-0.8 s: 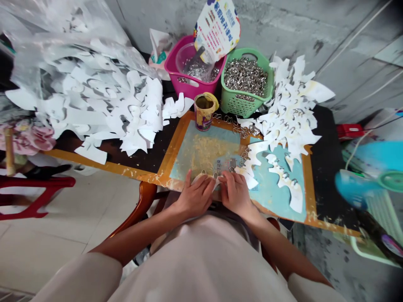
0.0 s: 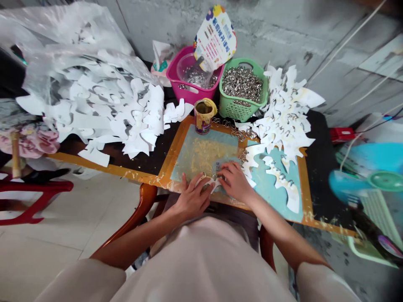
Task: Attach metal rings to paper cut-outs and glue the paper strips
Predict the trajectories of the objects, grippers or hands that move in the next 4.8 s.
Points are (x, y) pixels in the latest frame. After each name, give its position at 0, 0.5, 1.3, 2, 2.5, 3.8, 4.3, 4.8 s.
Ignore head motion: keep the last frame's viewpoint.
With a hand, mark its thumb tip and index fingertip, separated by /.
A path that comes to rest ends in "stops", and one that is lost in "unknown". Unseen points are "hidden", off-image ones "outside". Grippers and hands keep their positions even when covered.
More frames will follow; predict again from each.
white paper cut-out with metal rings: (215, 184) (215, 181) (220, 181) (220, 179) (222, 179) (224, 185) (223, 185) (225, 182)
left hand: (208, 196)/(215, 186) (203, 198)/(209, 193) (221, 179)/(212, 190) (219, 184)/(208, 194) (218, 183)/(206, 196) (219, 180)/(207, 188) (219, 182)/(206, 191) (216, 181)/(211, 189)
right hand: (222, 177)/(219, 175) (218, 181)/(216, 179) (229, 187)/(237, 193) (232, 182)/(225, 179) (230, 185)/(225, 181) (231, 174)/(228, 179) (248, 184)/(233, 182) (227, 181)/(228, 188)

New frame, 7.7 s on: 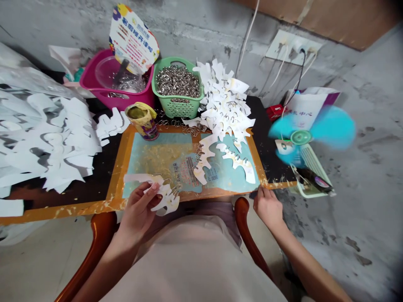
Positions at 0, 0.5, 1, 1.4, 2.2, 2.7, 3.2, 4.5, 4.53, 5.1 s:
white paper cut-out with metal rings: hidden hidden hidden (175, 191) (173, 190) (171, 185) (165, 186) (174, 192) (170, 195) (159, 193)
right hand: (260, 198)/(259, 186) (259, 195)/(260, 177) (243, 171)/(240, 165) (175, 187)/(175, 187) (186, 192)/(186, 173) (175, 180)/(171, 177) (170, 176)/(170, 173) (177, 184)/(177, 189) (173, 186)/(173, 190) (159, 193)/(158, 195)

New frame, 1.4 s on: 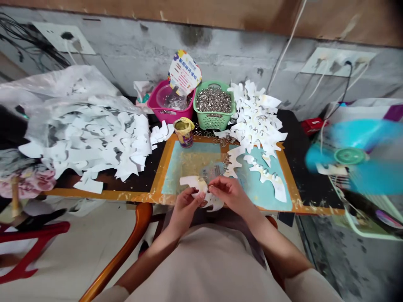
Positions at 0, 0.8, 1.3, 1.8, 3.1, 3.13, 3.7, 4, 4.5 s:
white paper cut-out with metal rings: (207, 193) (205, 191) (203, 187) (199, 187) (204, 194) (200, 196) (190, 194) (190, 196) (189, 198)
left hand: (205, 193)/(200, 193) (194, 184)/(195, 186) (198, 183)/(199, 181) (188, 180)/(187, 181) (202, 206)/(202, 191) (200, 206)/(197, 192) (185, 194)/(185, 185) (185, 195)/(189, 196) (184, 195)/(187, 198)
right hand: (209, 189)/(207, 190) (217, 195)/(218, 178) (208, 183)/(204, 179) (204, 178)/(205, 176) (207, 187)/(207, 192) (203, 189)/(202, 193) (190, 193)/(189, 195) (191, 199)/(187, 196) (192, 196)/(190, 200)

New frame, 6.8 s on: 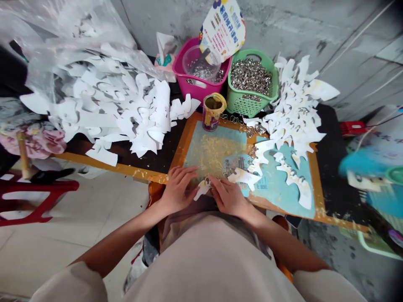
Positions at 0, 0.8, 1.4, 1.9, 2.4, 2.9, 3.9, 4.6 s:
white paper cut-out with metal rings: (207, 185) (207, 186) (209, 186) (211, 187) (208, 187) (227, 198) (231, 196) (226, 191)
left hand: (198, 187)/(202, 180) (195, 183)/(205, 184) (206, 181)/(201, 186) (196, 190)/(204, 189) (203, 187)/(201, 178) (225, 191)/(213, 203) (222, 185)/(212, 197) (204, 184)/(207, 177)
right hand: (215, 191)/(208, 177) (212, 188)/(209, 186) (215, 187)/(211, 188) (216, 188)/(212, 186) (212, 185)/(213, 186) (232, 195)/(242, 198) (241, 197)/(230, 172) (241, 187)/(235, 178)

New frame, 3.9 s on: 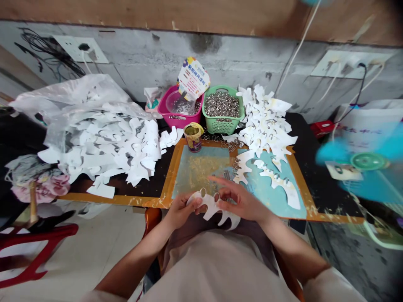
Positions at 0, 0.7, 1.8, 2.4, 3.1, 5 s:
white paper cut-out with metal rings: (212, 206) (215, 205) (222, 205) (225, 204) (221, 204) (219, 185)
left hand: (202, 198)/(199, 211) (194, 201)/(197, 194) (210, 215)/(216, 209) (222, 219)/(228, 202) (211, 212)/(215, 202) (201, 160)/(218, 180)
right hand: (218, 205)/(209, 185) (228, 198)/(221, 191) (236, 204)/(231, 187) (236, 205)/(230, 189) (230, 201)/(232, 204) (224, 185)/(227, 186)

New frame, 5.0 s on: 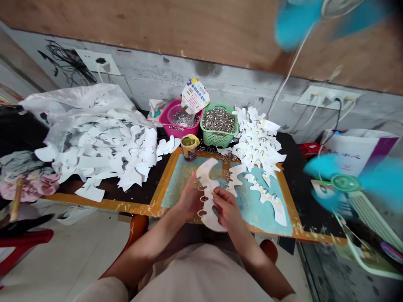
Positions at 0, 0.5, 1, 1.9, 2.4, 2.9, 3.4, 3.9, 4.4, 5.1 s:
white paper cut-out with metal rings: (208, 195) (211, 209) (211, 215) (214, 217) (213, 216) (206, 213) (212, 218) (218, 211) (217, 215) (209, 208)
left hand: (194, 171)/(208, 191) (214, 201)/(206, 213) (208, 209)/(206, 217) (206, 209)/(206, 220) (211, 202)/(206, 206) (209, 198)/(204, 204) (211, 208)/(207, 215) (215, 215)/(209, 224) (219, 213)/(214, 224) (209, 220)/(199, 223)
right hand: (213, 195)/(215, 197) (217, 196)/(219, 206) (213, 195)/(216, 208) (215, 209)/(219, 224) (209, 213)/(221, 222) (211, 215)/(209, 217) (214, 210)/(215, 222) (219, 204)/(226, 222) (218, 199)/(226, 213) (238, 192)/(237, 191)

